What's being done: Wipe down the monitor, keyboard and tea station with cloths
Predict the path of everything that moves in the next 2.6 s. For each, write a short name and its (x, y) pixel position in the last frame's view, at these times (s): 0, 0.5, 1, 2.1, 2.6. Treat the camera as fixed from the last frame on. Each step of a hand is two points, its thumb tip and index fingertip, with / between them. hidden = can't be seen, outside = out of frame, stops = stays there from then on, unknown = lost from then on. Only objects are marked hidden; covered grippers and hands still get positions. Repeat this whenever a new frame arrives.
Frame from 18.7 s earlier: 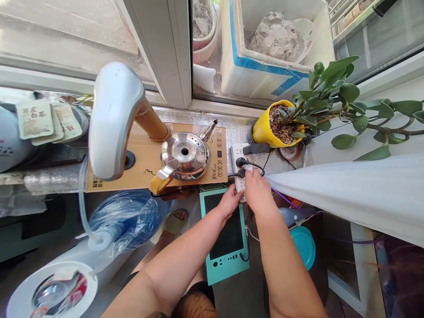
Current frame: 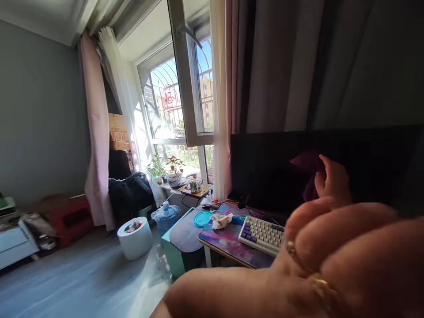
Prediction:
dark purple cloth: (310, 172) (322, 183) (329, 192) (260, 234) (266, 269)
right hand: (319, 171)/(322, 154) (330, 177)/(330, 160) (343, 178)/(339, 162) (287, 222)/(278, 212) (280, 282)/(266, 260)

